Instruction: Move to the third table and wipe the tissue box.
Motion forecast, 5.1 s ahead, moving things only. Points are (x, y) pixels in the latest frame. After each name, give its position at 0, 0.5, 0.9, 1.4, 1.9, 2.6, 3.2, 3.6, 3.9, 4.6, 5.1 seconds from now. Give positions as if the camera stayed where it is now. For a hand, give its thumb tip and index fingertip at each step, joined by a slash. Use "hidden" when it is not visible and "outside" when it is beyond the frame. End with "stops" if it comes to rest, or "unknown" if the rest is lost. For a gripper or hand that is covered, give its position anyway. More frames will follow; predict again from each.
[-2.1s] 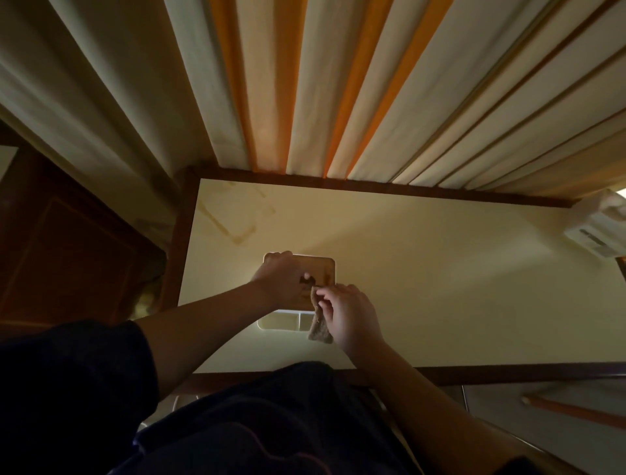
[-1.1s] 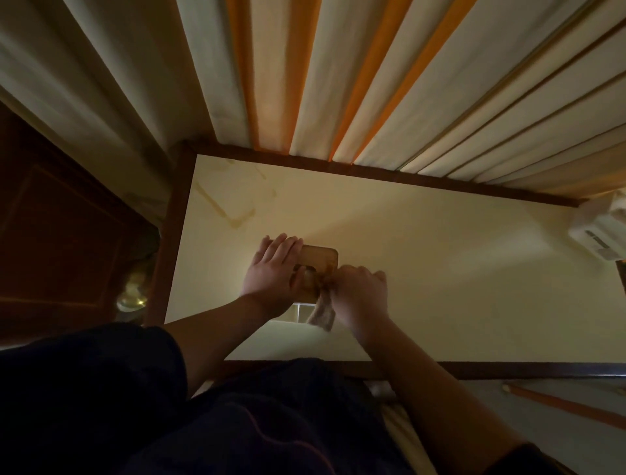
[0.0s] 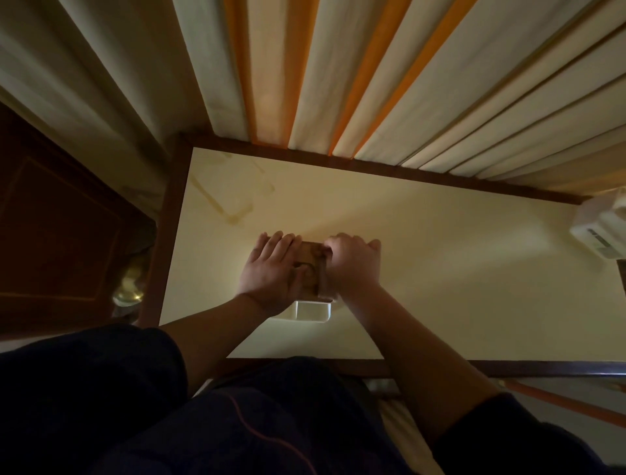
white tissue box with wooden lid: (296, 277) (296, 276) (296, 277) (296, 278) (298, 277) (297, 277) (297, 275) (296, 275) (297, 275) (300, 289) (288, 293)
small brown cloth: (325, 274) (316, 315) (327, 276) (318, 316) (327, 270) (322, 310) (322, 283) (323, 303) (323, 266) (346, 309) (319, 320)
left hand: (302, 265)/(294, 239) (304, 265)/(293, 238) (304, 266)/(296, 239) (306, 266)/(293, 239) (304, 267)/(293, 240) (304, 265)/(294, 238) (304, 264)/(292, 238) (304, 264)/(293, 237) (303, 266)/(293, 238) (291, 316)/(307, 248) (314, 292)/(300, 229)
right hand: (328, 253)/(328, 256) (328, 312)/(323, 308) (335, 251)/(334, 259) (325, 306)/(324, 304) (336, 249)/(331, 254) (329, 286)/(330, 289) (330, 286)/(327, 275) (329, 287)/(328, 283) (332, 252)/(327, 249) (359, 303)/(350, 300) (325, 315)/(317, 311)

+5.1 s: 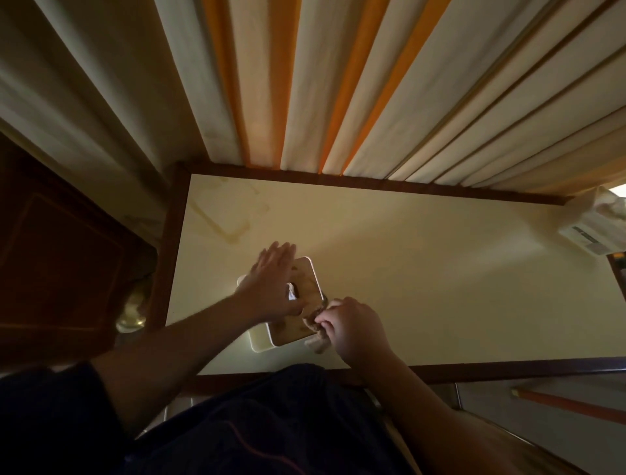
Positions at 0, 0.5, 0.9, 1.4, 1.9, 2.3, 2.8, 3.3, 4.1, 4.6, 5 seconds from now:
small brown cloth: (318, 328) (305, 283) (309, 303) (318, 314) (307, 301) (314, 334) (304, 274) (318, 343) (312, 308) (317, 313) (301, 270)
left hand: (311, 301)/(294, 242) (288, 283)/(274, 258) (289, 283)/(272, 258) (290, 283)/(276, 255) stops
right hand: (322, 322)/(316, 320) (314, 268)/(305, 272) (317, 306)/(315, 306) (314, 297)/(318, 299) (316, 297)/(313, 299) (313, 324)/(322, 322) (313, 265)/(303, 265) (319, 319)/(320, 324) (317, 317)/(315, 313) (310, 300)/(317, 300) (309, 258)/(302, 262)

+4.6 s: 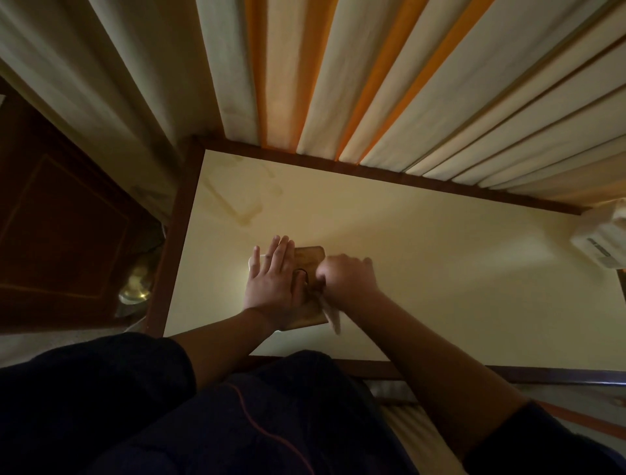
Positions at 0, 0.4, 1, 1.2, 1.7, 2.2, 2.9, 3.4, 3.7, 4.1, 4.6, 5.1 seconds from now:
small brown cloth: (326, 303) (312, 259) (324, 331) (334, 323) (326, 309) (323, 289) (321, 322) (316, 274) (323, 326) (322, 293) (324, 322) (315, 279)
left hand: (299, 270)/(289, 242) (301, 270)/(290, 243) (310, 276)/(302, 245) (313, 295)/(330, 256) (310, 326)/(293, 247) (302, 284)/(294, 251) (303, 286)/(297, 251) stops
right hand: (319, 289)/(327, 290) (322, 247)/(314, 250) (327, 326)/(322, 325) (345, 306)/(338, 304) (332, 316)/(331, 312) (323, 272)/(326, 281) (327, 310)/(325, 315) (322, 277)/(320, 275) (325, 319)/(327, 320) (326, 276)/(324, 279) (328, 312)/(328, 320) (324, 267)/(320, 275)

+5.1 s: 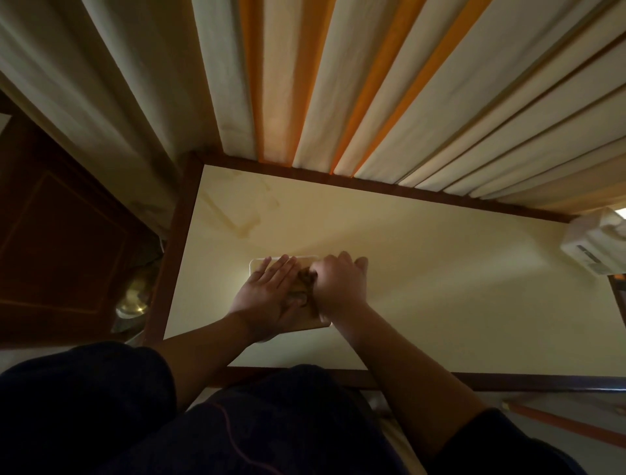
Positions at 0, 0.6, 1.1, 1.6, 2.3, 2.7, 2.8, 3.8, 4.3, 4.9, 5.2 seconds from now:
small brown cloth: (311, 288) (318, 334) (313, 286) (329, 335) (311, 324) (292, 277) (289, 276) (288, 275) (304, 326) (294, 275) (309, 325)
left hand: (300, 297)/(295, 265) (302, 297)/(296, 265) (301, 299)/(297, 269) (300, 342)/(305, 282) (288, 277)/(274, 250) (281, 276)/(276, 254) stops
right hand: (320, 277)/(316, 284) (323, 319)/(325, 323) (321, 276)/(319, 279) (337, 331)/(328, 328) (318, 341)/(313, 330) (301, 256)/(295, 261) (296, 255)/(291, 259) (293, 261)/(290, 263) (307, 323)/(305, 326) (294, 285)/(296, 282) (304, 333)/(303, 331)

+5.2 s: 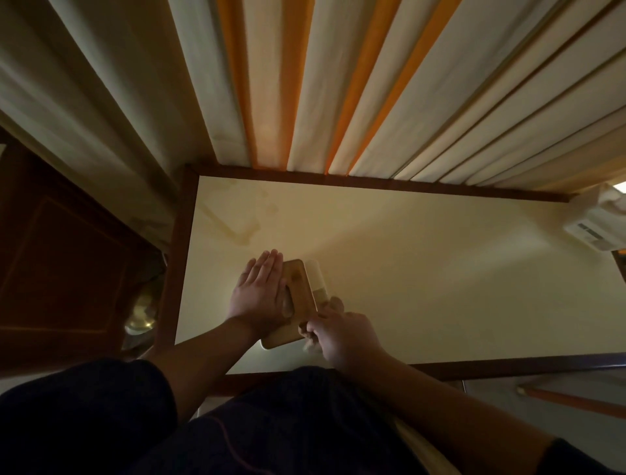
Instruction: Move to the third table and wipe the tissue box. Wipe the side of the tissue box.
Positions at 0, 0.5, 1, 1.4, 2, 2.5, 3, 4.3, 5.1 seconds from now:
white tissue box with wooden lid: (289, 303) (289, 303) (288, 302) (288, 302) (289, 303) (290, 304) (292, 302) (287, 287) (285, 288)
small brown cloth: (316, 326) (293, 271) (315, 317) (302, 294) (315, 325) (320, 323) (350, 322) (319, 287) (315, 276)
left hand: (281, 279)/(276, 257) (280, 277)/(277, 256) (281, 278)/(277, 256) (281, 278)/(278, 255) (282, 278)/(278, 254) (284, 280)/(278, 254) (310, 297)/(283, 259) (308, 300)/(286, 250) (307, 306)/(283, 251)
right hand: (312, 334)/(311, 333) (295, 259)/(292, 262) (315, 340)/(313, 335) (296, 279)/(309, 289) (318, 337)/(313, 334) (298, 343)/(317, 327) (364, 314)/(359, 310) (322, 296)/(322, 269) (316, 275)/(312, 258)

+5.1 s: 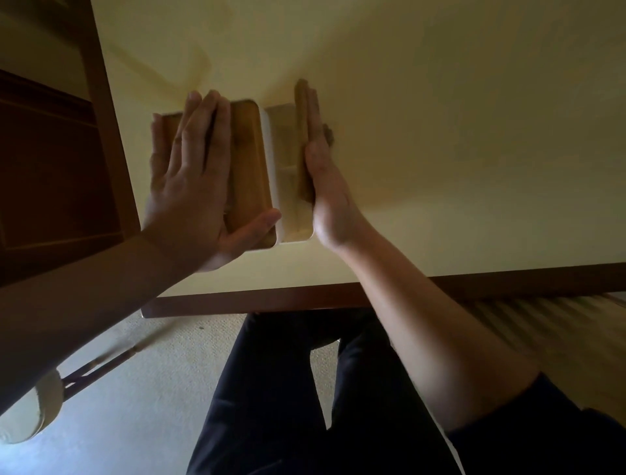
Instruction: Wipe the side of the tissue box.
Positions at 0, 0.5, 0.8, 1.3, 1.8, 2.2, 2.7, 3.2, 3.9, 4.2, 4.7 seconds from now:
white tissue box with wooden lid: (233, 176) (231, 180) (232, 180) (233, 184) (233, 185) (231, 187) (234, 186) (231, 187) (229, 184) (230, 185) (222, 201)
small brown cloth: (304, 139) (302, 132) (304, 173) (302, 138) (307, 221) (307, 167) (310, 194) (308, 207) (307, 133) (308, 141) (299, 236)
left hand: (281, 203)/(216, 99) (277, 212)/(218, 104) (277, 211)/(221, 104) (276, 218)/(226, 106) (274, 218)/(226, 107) (276, 218)/(227, 108) (276, 223)/(231, 109) (276, 221)/(231, 107) (278, 182)/(213, 91) (266, 129)/(147, 122) (282, 221)/(223, 115)
right hand: (298, 139)/(300, 103) (297, 128)/(305, 95) (302, 183)/(312, 139) (304, 143)/(317, 104) (301, 226)/(312, 182) (302, 169)/(316, 129) (300, 192)/(315, 152) (300, 208)/(316, 165) (305, 125)/(317, 86) (303, 133)/(311, 88) (288, 218)/(285, 181)

